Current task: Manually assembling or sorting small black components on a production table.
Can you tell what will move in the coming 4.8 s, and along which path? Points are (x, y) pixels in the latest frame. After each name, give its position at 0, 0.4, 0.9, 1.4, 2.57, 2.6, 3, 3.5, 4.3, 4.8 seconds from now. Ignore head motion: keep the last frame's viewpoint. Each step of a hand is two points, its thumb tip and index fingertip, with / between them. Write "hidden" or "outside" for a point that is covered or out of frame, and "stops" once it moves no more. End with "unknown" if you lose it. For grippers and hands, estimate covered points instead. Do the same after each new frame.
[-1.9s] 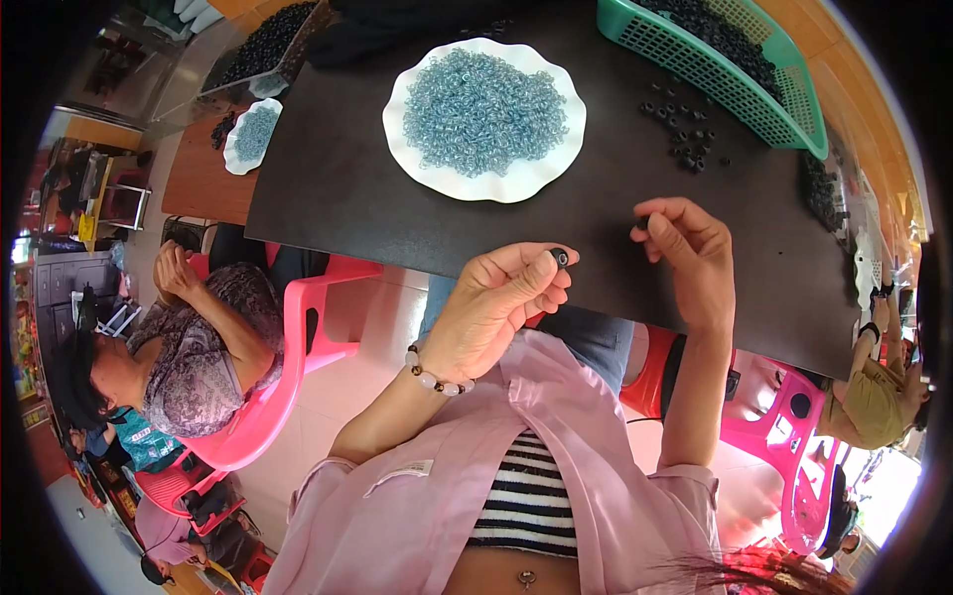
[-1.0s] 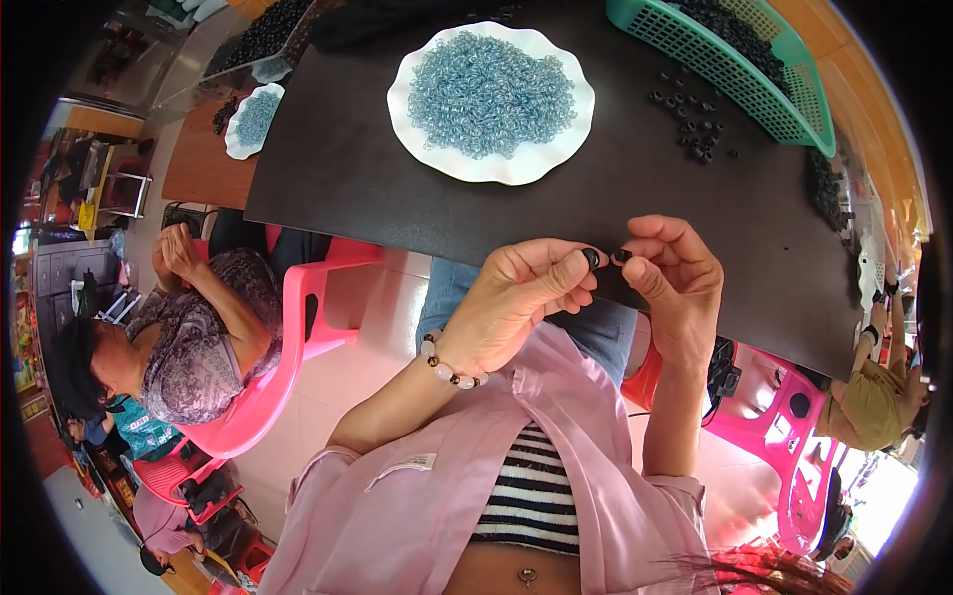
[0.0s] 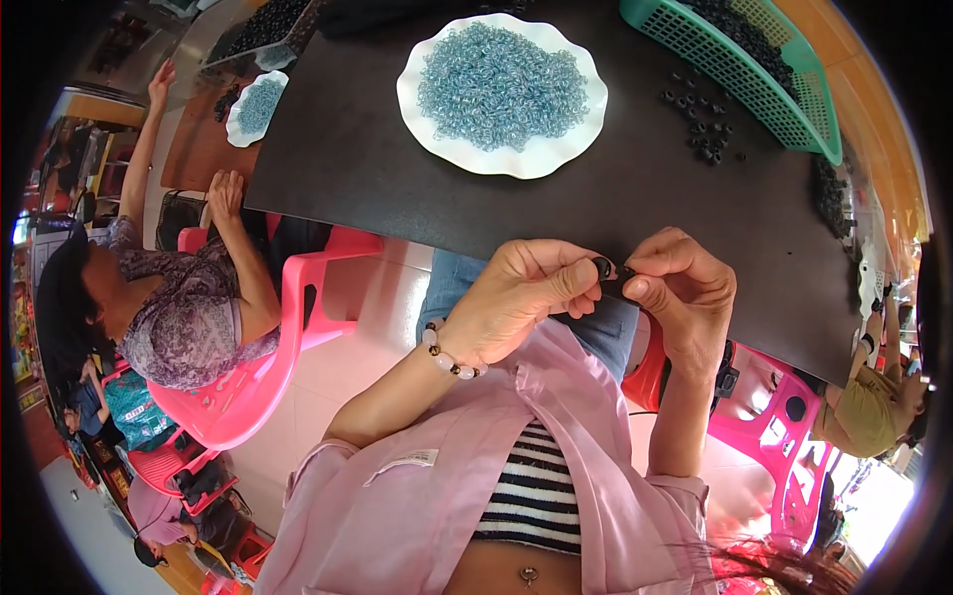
black plastic socket: (600, 268) (603, 274) (606, 277) (618, 298) (617, 283) (617, 284) (622, 292) (622, 301) (656, 259) (882, 206)
small black plastic cap: (624, 274) (616, 280) (619, 282) (627, 302) (623, 286) (623, 287) (626, 294) (626, 302) (658, 261) (883, 207)
left hand: (584, 268)/(605, 267) (589, 272)/(606, 272) (600, 278)/(609, 275) (612, 299)/(615, 296) (611, 277)/(610, 292) (612, 279)/(610, 293) (611, 292)/(618, 297) (615, 305)/(620, 305) (642, 258)/(645, 273) (621, 225)/(635, 228)
right hand: (622, 289)/(636, 267) (616, 294)/(629, 277) (615, 296)/(630, 277) (625, 336)/(607, 273) (621, 309)/(607, 254) (619, 309)/(605, 255) (634, 315)/(605, 267) (629, 326)/(604, 281) (660, 271)/(652, 242) (879, 207)/(886, 198)

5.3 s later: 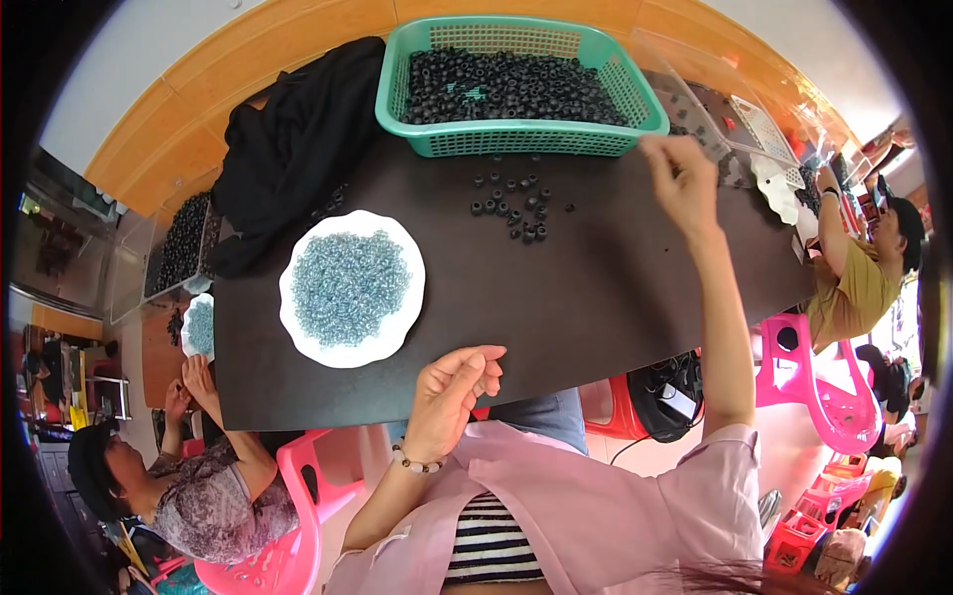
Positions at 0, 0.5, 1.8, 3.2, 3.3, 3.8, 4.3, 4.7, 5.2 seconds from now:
black plastic socket: hidden hidden (504, 357) (498, 372) (493, 375) (475, 381) (457, 371) (450, 372) (450, 375)
left hand: (476, 359)/(499, 351) (479, 364)/(502, 356) (493, 363)/(504, 341) (474, 374)/(495, 366) (475, 375)/(496, 366) (457, 383)/(475, 368) (440, 377)/(460, 364) stops
right hand: (651, 148)/(648, 138) (560, 193)/(549, 181) (519, 369)/(507, 336) (501, 376)/(500, 360) (501, 379)/(500, 361) (492, 385)/(477, 365) (490, 314)/(475, 304) (441, 241)/(428, 239) (398, 215)/(382, 216)

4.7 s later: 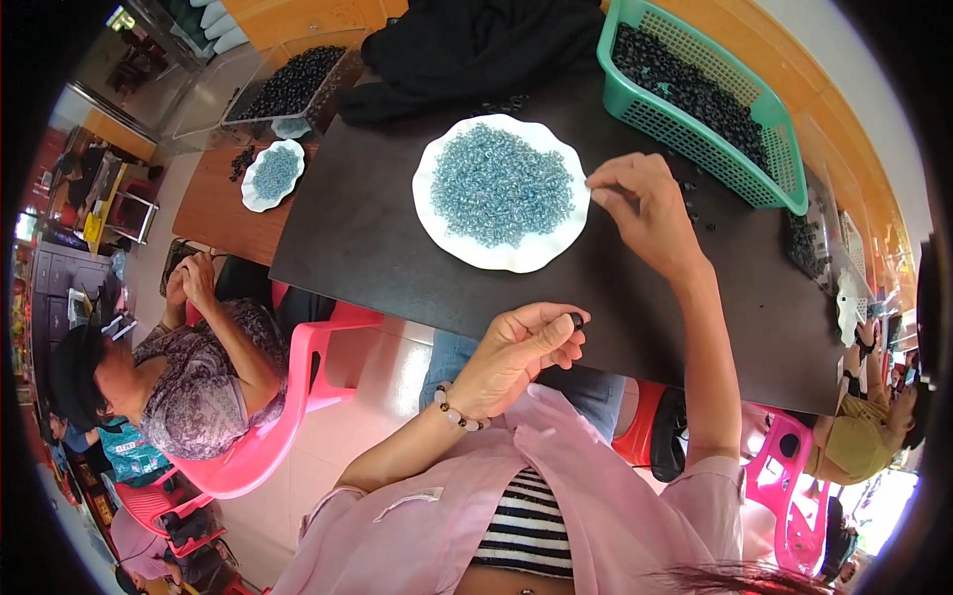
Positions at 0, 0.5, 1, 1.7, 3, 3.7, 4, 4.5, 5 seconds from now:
black plastic socket: (576, 320) (576, 322) (576, 323) (577, 326) (592, 342) (606, 352) (599, 341) (590, 324) (596, 331)
small metal spring: hidden hidden hidden hidden (603, 347) (601, 344) (600, 342) (591, 326) (596, 332)
left hand: (561, 320)/(582, 318) (564, 323)/(583, 322) (566, 325)/(586, 323) (565, 325)/(586, 325) (579, 344)/(598, 332) (597, 357)/(610, 344) (590, 343)/(604, 339) (574, 321)/(599, 325) (585, 328)/(599, 330)
right hand: (611, 194)/(601, 185) (573, 148)/(557, 141) (572, 150)/(571, 146) (576, 158)/(560, 146) (609, 359)/(616, 339) (616, 361)/(631, 340) (617, 342)/(627, 318) (738, 233)/(737, 225) (719, 234)/(722, 228)

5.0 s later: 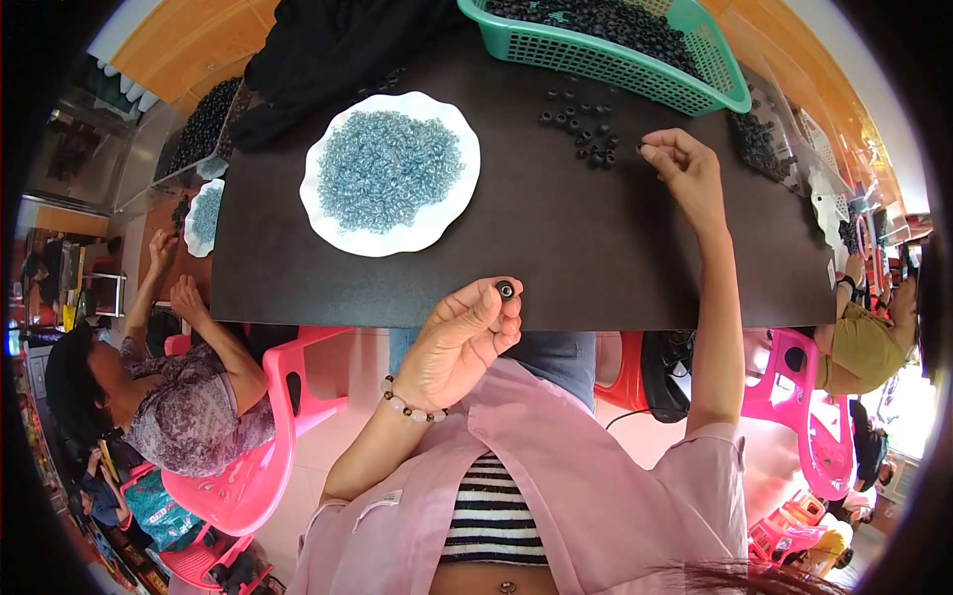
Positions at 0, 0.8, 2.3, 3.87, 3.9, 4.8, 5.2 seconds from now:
black plastic socket: (505, 290) (520, 298) (517, 312) (516, 351) (516, 351) (522, 370) (527, 353)
small metal spring: (505, 292) (525, 299) hidden hidden hidden hidden hidden
small black plastic cap: (639, 147) (553, 286) (531, 313) (520, 356) (521, 357) (526, 372) (531, 355)
left hand: (488, 291)/(510, 289) (503, 299)/(528, 296) (504, 316)/(521, 306) (508, 345)/(519, 355) (508, 347)/(519, 356) (518, 371)/(531, 367) (515, 349)/(533, 363)
right hand: (646, 152)/(649, 145) (554, 294)/(561, 276) (529, 323)/(532, 291) (525, 372)/(506, 333) (523, 373)/(507, 335) (518, 396)/(500, 351) (530, 378)/(504, 330)

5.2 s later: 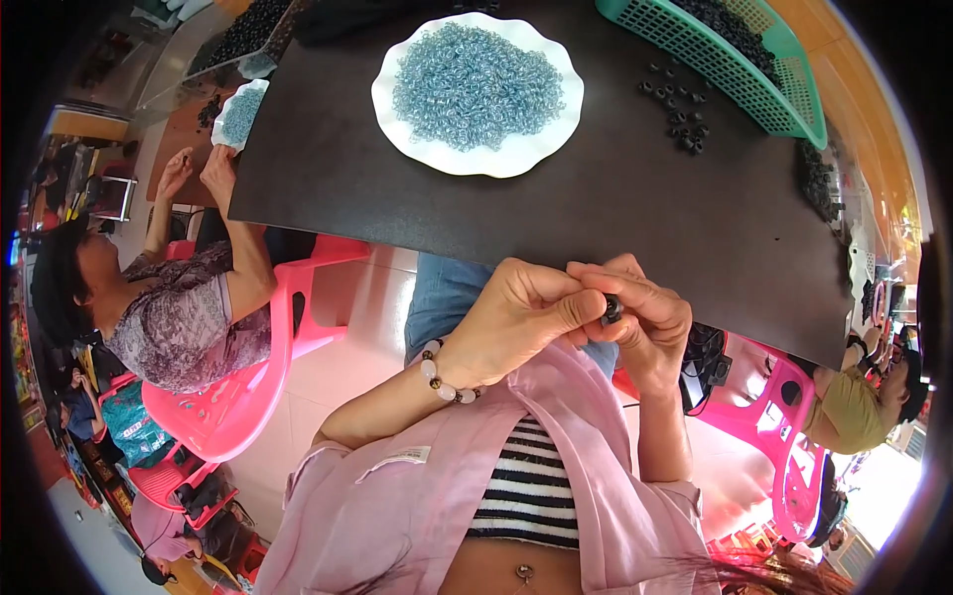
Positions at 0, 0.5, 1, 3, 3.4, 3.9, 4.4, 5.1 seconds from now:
black plastic socket: hidden hidden hidden (711, 165) (711, 165) (711, 165) (710, 172) (602, 274)
left hand: (602, 300)/(608, 321) (607, 299)/(607, 315) (607, 301)/(601, 327) (565, 255)/(589, 250) (570, 263)/(593, 254) (570, 269)/(595, 260) (584, 264)/(605, 258) (572, 256)/(600, 269)
right hand: (612, 335)/(588, 278) (619, 334)/(592, 272) (604, 321)/(610, 283) (847, 193)/(854, 178) (861, 175)/(860, 172) (711, 156)/(710, 134) (705, 188)/(719, 154) (605, 288)/(613, 248)

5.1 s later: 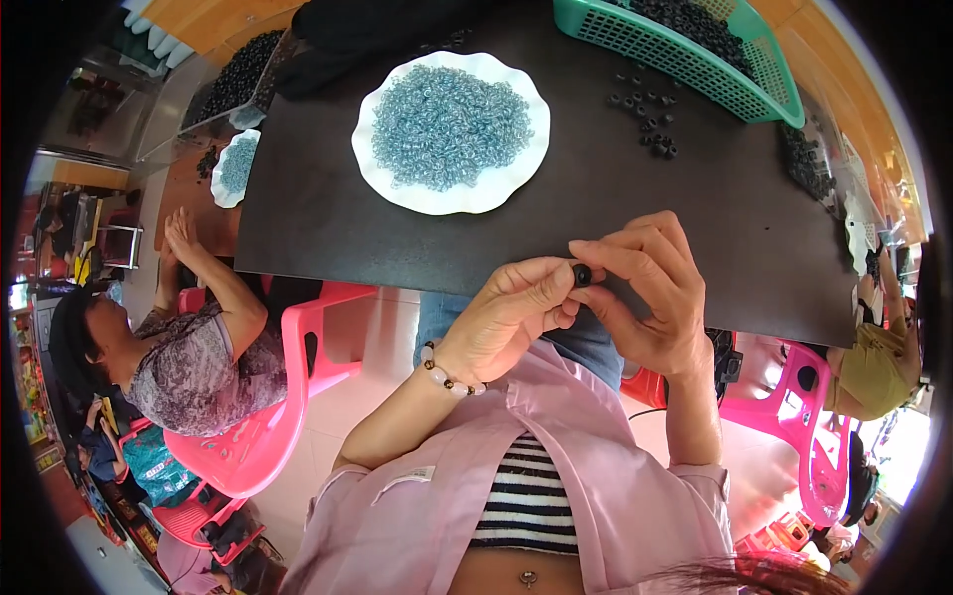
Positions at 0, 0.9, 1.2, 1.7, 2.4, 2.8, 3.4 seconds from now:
black plastic socket: (581, 275) (544, 275) (543, 271) (534, 256) (511, 221) (522, 232) (535, 251)
small metal spring: hidden hidden hidden (530, 124) (533, 219) (543, 228) hidden
left hand: (555, 263)/(586, 274) (527, 266)/(554, 281) (528, 266)/(555, 280) (519, 253)/(547, 268) (495, 222)/(527, 228) (510, 234)/(534, 239) (530, 259)/(543, 258)
right hand: (590, 291)/(588, 248) (546, 151)/(549, 136) (546, 142)/(546, 133) (545, 130)/(542, 122) (548, 216)/(545, 202) (560, 231)/(560, 215) (558, 257)/(561, 231)

